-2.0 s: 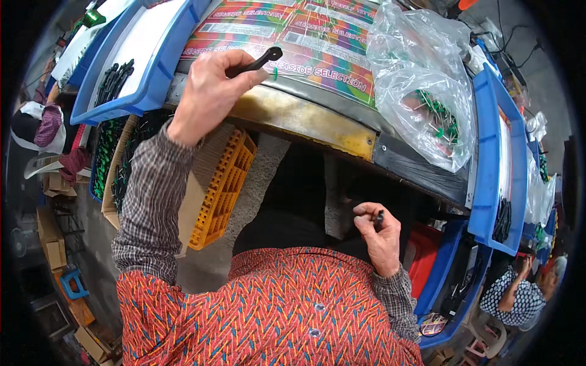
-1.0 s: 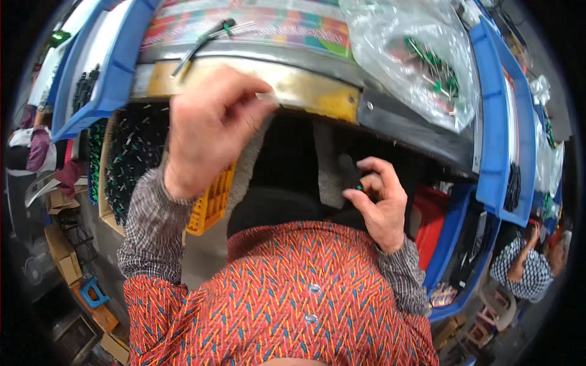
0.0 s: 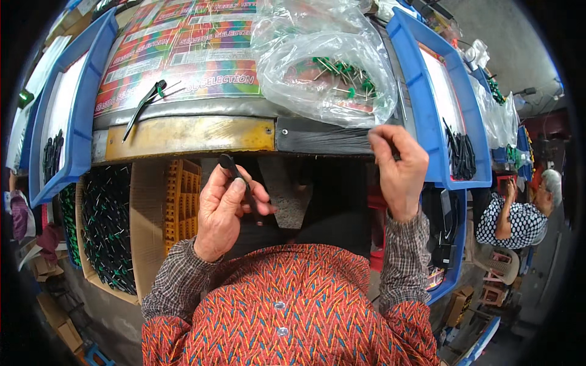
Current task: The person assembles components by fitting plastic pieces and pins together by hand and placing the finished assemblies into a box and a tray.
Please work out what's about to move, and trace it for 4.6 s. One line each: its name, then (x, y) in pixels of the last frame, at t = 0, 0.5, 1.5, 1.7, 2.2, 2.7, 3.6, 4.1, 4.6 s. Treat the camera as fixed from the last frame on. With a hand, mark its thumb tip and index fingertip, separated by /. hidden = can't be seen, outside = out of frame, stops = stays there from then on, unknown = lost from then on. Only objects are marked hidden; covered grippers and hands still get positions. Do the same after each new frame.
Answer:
black compass with round head: (242, 184) (243, 172) (220, 78) (223, 78) (232, 86) (188, 78) (198, 85) (199, 84) (202, 81)
metal pin with green head: hidden hidden (244, 96) (239, 94) (240, 96) (326, 85) hidden hidden hidden
left hand: (239, 180)/(248, 179) (245, 183)/(250, 184) (218, 92)/(217, 95) (222, 94)/(220, 98) (229, 96)/(220, 98) (190, 92)/(189, 94) (195, 94)/(188, 88) (198, 94)/(193, 85) (197, 95)/(194, 82)
right hand: (371, 139)/(375, 136) (407, 103)/(406, 95) (251, 110)/(250, 91) (243, 106)/(243, 90) (247, 105)/(249, 94) (318, 93)/(318, 74) (238, 97)/(236, 92) (231, 88)/(233, 84) (222, 95)/(223, 83)

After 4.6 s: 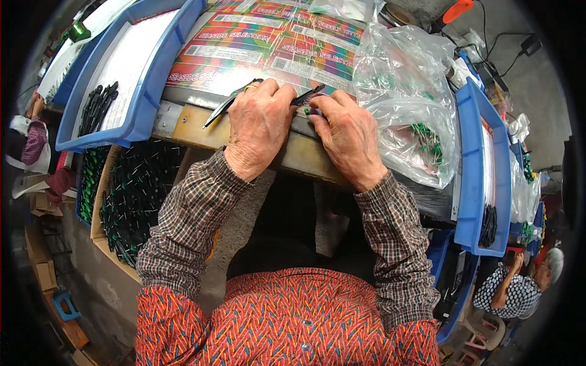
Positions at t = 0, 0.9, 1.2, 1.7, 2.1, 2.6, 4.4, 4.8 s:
black compass with round head: (301, 98) (291, 107) (291, 107) (291, 107) hidden hidden hidden hidden
small green plastic nut: (307, 111) (324, 171) (335, 213) (334, 235) (333, 235) (335, 234) (332, 234) (329, 234)
left hand: (289, 108)/(291, 95) (310, 174)/(314, 164) (327, 213)/(328, 208) (330, 233)/(327, 235) (328, 230)/(329, 233) (328, 229)/(331, 232) (324, 231)/(327, 233) (323, 234)/(324, 233)
right hand: (315, 118)/(319, 107) (329, 181)/(332, 167) (336, 217)/(343, 200) (335, 239)/(342, 226) (336, 239)/(337, 231) (336, 237)/(339, 231) (332, 237)/(333, 231) (330, 237)/(333, 232)

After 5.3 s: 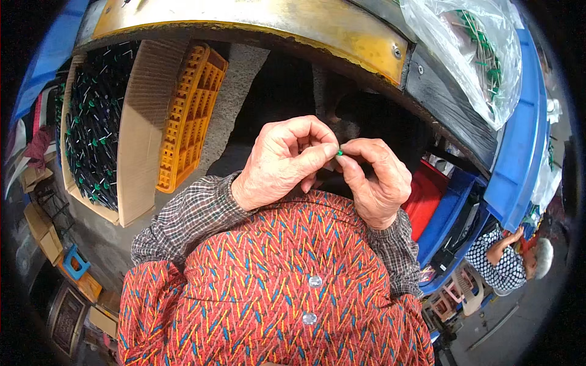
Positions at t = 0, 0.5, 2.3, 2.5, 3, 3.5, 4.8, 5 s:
right hand: (341, 157)/(347, 148) (341, 156)/(348, 149) (339, 155)/(346, 148) (339, 155)/(346, 148) (339, 155)/(346, 149) (339, 155)/(345, 148) (336, 151)/(337, 141) (335, 152)/(337, 140)

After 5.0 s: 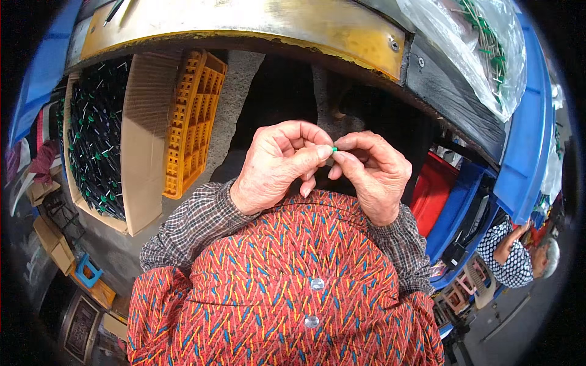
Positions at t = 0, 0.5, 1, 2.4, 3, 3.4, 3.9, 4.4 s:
small green plastic nut: (334, 149) (332, 147) (332, 147) (324, 146) (328, 146) (443, 118) hidden hidden
left hand: (326, 149)/(328, 146) (323, 146)/(326, 145) (323, 147)/(326, 144) (313, 144)/(317, 145) (321, 141)/(322, 144) (333, 101)/(340, 99) (373, 21)/(366, 3) (366, 26)/(364, 1)
right hand: (336, 155)/(338, 143) (335, 154)/(337, 142) (335, 152)/(337, 140) (330, 150)/(326, 138) (332, 152)/(337, 142) (443, 122)/(458, 115) unknown

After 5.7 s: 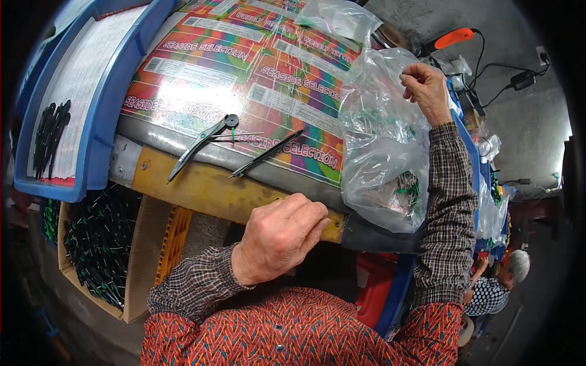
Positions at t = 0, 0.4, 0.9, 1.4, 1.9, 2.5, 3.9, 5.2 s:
left hand: (321, 221)/(320, 214) (320, 220)/(320, 214) (317, 220)/(316, 216) (316, 218)/(317, 213) (314, 218)/(315, 213) (319, 232)/(320, 221) (319, 240)/(322, 224) (315, 237)/(318, 229)
right hand: (403, 76)/(403, 77) (419, 91)/(418, 93) (438, 99)/(438, 103) (442, 98)/(440, 97) (411, 69)/(409, 67) (356, 28)/(352, 24) (331, 24)/(330, 23) (368, 209)/(361, 196)

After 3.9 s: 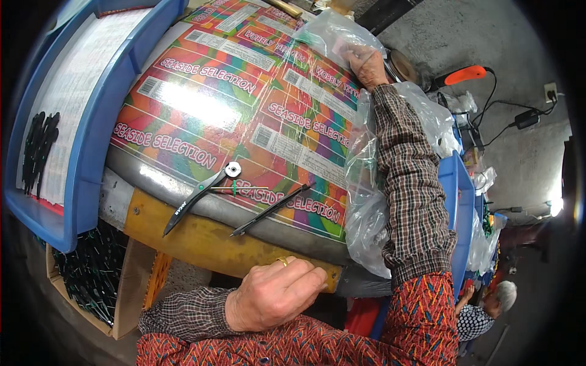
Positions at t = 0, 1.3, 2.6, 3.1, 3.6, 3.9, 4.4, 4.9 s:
small green plastic nut: hidden (366, 270) (330, 311) (328, 312) (326, 315) (324, 315) (320, 315) (317, 315)
left hand: (316, 287)/(321, 276) (314, 291)/(318, 282) (326, 305)/(328, 304) (324, 305)/(325, 305) (323, 311)/(319, 314) (320, 309)/(318, 309) (318, 309)/(314, 312) (313, 312)/(312, 314)
right hand: (343, 51)/(341, 49) (369, 271)/(365, 260) (332, 314)/(339, 312) (331, 315)/(336, 312) (326, 317)/(328, 310) (324, 316)/(327, 307) (319, 317)/(325, 310) (313, 317)/(321, 313)

